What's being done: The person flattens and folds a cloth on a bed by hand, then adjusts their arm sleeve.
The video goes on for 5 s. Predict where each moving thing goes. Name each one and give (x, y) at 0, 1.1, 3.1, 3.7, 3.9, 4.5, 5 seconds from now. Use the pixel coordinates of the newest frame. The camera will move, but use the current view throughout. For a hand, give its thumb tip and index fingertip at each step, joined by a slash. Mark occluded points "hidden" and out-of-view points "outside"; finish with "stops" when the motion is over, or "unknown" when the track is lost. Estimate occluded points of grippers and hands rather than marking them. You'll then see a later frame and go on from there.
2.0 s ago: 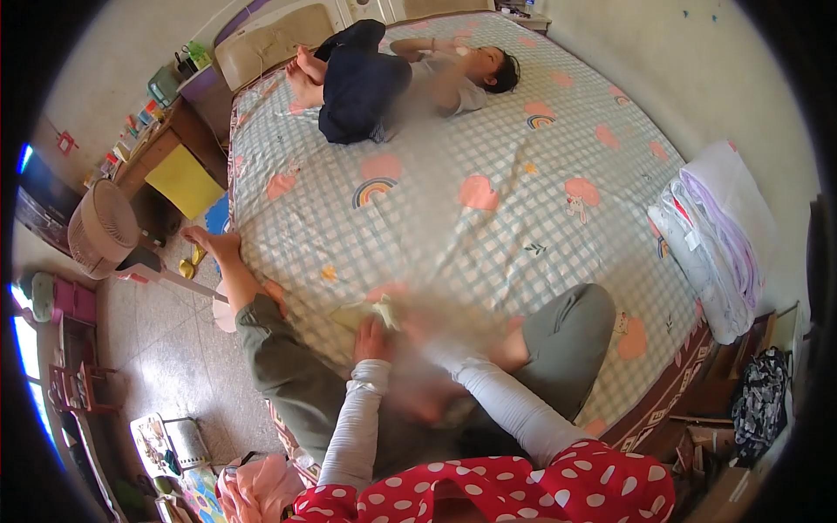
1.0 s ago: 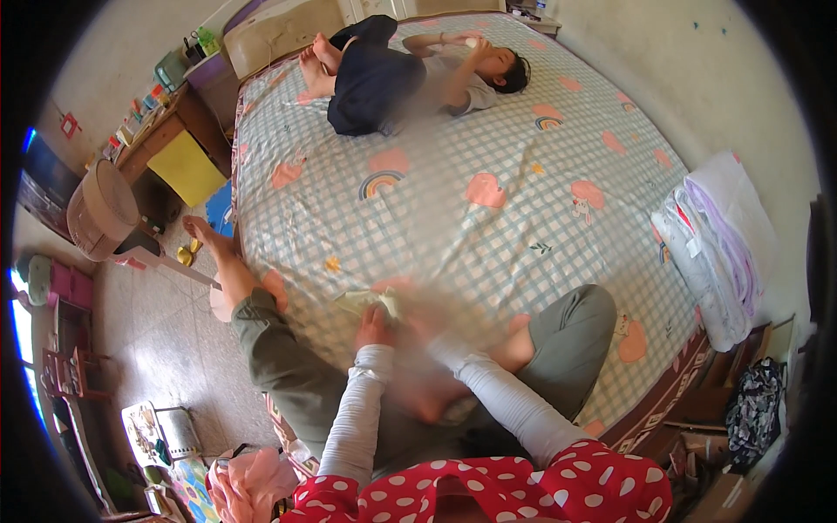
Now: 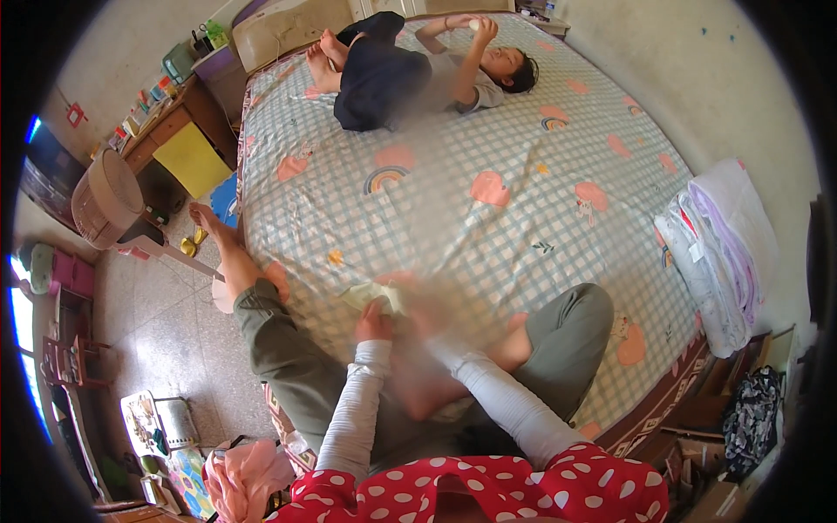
pale green cloth: (383, 298) (399, 288) (402, 285) (400, 285) (396, 252) (442, 162) (323, 225)
left hand: (382, 315)/(383, 298) (400, 320)/(387, 291) unknown
right hand: (409, 310)/(403, 302) (410, 309)/(410, 285) (411, 305)/(410, 283) (418, 300)/(418, 300) (422, 274)/(420, 266) (441, 189)/(450, 171) (340, 244)/(341, 228)

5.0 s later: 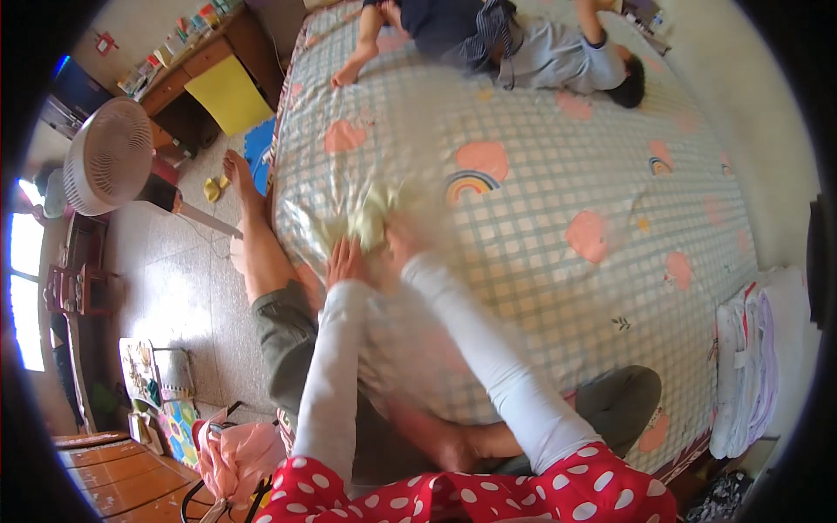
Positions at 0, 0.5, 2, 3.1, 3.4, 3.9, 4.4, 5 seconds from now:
pale green cloth: (366, 220) (404, 309) (547, 241) (418, 332) (432, 326) (591, 264) (474, 247) (377, 281)
left hand: (361, 258)/(354, 235) (390, 343)/(388, 320) (542, 268)/(539, 242) (421, 353)/(410, 328) (437, 350)/(429, 323) (573, 308)/(579, 280) (450, 292)/(453, 270) (366, 320)/(352, 297)
right hand: (384, 249)/(387, 228) (409, 336)/(407, 318) (559, 257)/(564, 240) (433, 345)/(430, 325) (451, 330)/(445, 311) (606, 275)/(612, 262) (486, 274)/(490, 261) (399, 304)/(395, 296)

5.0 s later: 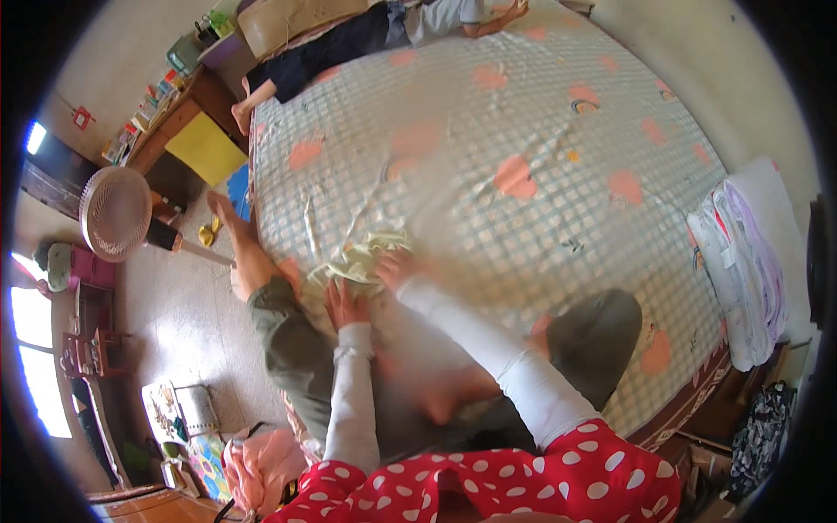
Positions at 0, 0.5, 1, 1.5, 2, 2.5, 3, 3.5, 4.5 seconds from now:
pale green cloth: (362, 261) (512, 189) (483, 164) (334, 243) (451, 284) (437, 298) (436, 298) (437, 300) (444, 287)
left hand: (358, 298)/(344, 278) (494, 224)/(496, 200) (453, 185)/(457, 164) (333, 281)/(325, 261) (421, 319)/(427, 297) (389, 330)/(386, 319) (387, 351)/(376, 348) (397, 362)/(386, 360) (431, 314)/(414, 288)
right hand: (384, 277)/(380, 272) (536, 198)/(535, 190) (504, 175)/(507, 160) (356, 253)/(352, 247) (484, 304)/(478, 296) (473, 301)/(473, 300) (473, 306)/(473, 301) (474, 305)/(475, 304) (439, 306)/(440, 287)

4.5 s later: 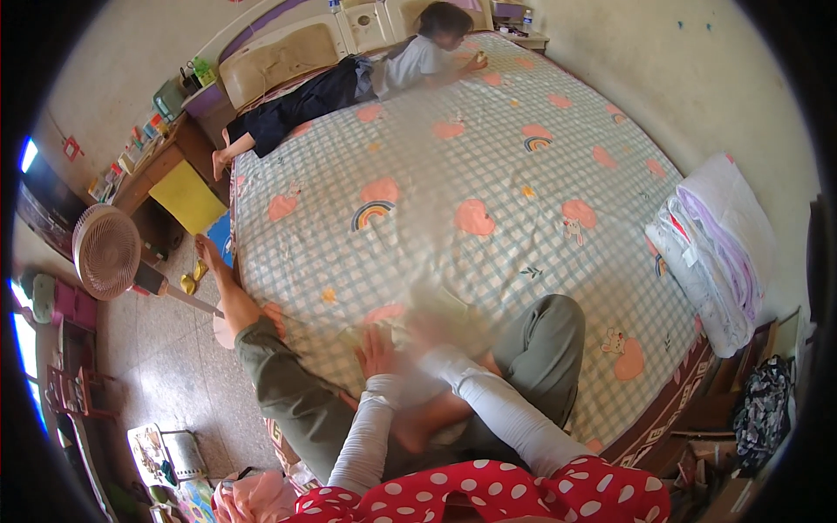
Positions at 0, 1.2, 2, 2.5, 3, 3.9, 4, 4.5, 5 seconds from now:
pale green cloth: (412, 324) (372, 239) (383, 253) (403, 335) (399, 332) (333, 229) (335, 232) (366, 306) (386, 348)
left hand: (402, 351)/(384, 327) (365, 243)/(351, 228) (388, 271)/(373, 250) (406, 358)/(394, 333) (385, 355)/(386, 338) (334, 236)/(317, 220) (336, 238)/(321, 221) (365, 321)/(346, 301) (383, 371)/(362, 345)
right hand: (409, 342)/(408, 324) (384, 236)/(381, 220) (394, 247)/(393, 236) (427, 345)/(418, 327) (422, 340)/(409, 324) (342, 227)/(345, 205) (348, 230)/(348, 212) (376, 318)/(381, 292) (400, 368)/(394, 347)

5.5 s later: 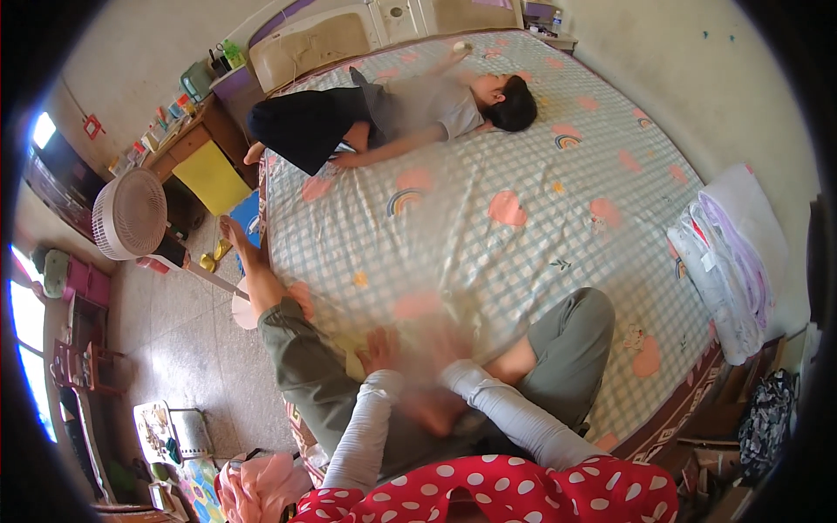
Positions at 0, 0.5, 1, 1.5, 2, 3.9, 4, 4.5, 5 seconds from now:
pale green cloth: (411, 335) (414, 336) (414, 334) (414, 330) (408, 330) (381, 328) (390, 330) (380, 283) (356, 202)
left hand: (406, 356)/(390, 329) (407, 357)/(391, 330) (407, 356)/(391, 329) (407, 355)/(390, 327) (387, 352)/(378, 329) (373, 344)/(361, 327) (384, 352)/(379, 334) (375, 315)/(371, 288) (348, 214)/(332, 199)
right hand: (425, 365)/(431, 331) (429, 344)/(426, 331) (428, 344)/(424, 329) (426, 339)/(422, 326) (421, 340)/(415, 326) (402, 336)/(397, 321) (417, 343)/(412, 333) (419, 294)/(412, 283) (374, 202)/(374, 184)

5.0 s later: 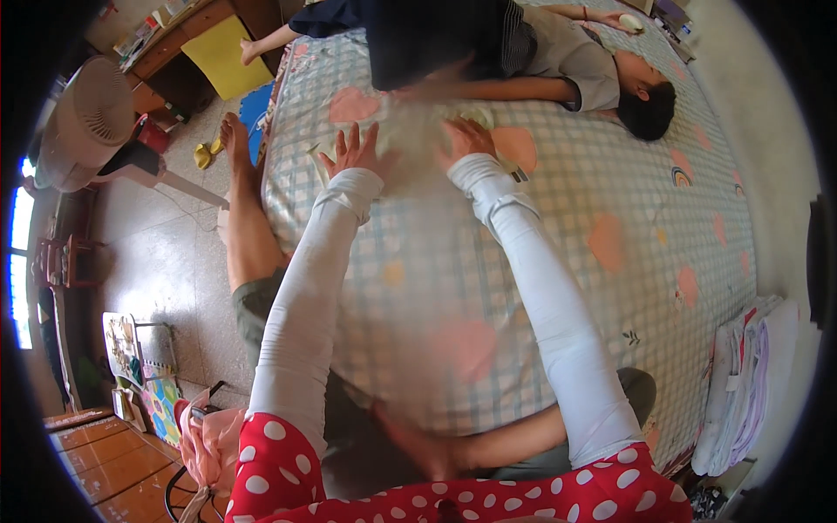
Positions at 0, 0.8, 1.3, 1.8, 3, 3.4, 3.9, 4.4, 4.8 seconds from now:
pale green cloth: (408, 137) (423, 262) (425, 332) (421, 282) (441, 238) (439, 314) (436, 343) stops
left hand: (391, 151)/(375, 121) (406, 281)/(390, 250) (402, 352)/(393, 319) (398, 294)/(404, 273) (430, 248)/(417, 214) (429, 322)/(416, 286) unknown
right hand: (434, 146)/(442, 120) (434, 287)/(446, 254) (437, 344)/(438, 329) (461, 302)/(452, 286) (464, 246)/(481, 215) (462, 330)/(470, 306) (451, 356)/(460, 336) (448, 354)/(457, 331) (455, 357)/(463, 335)

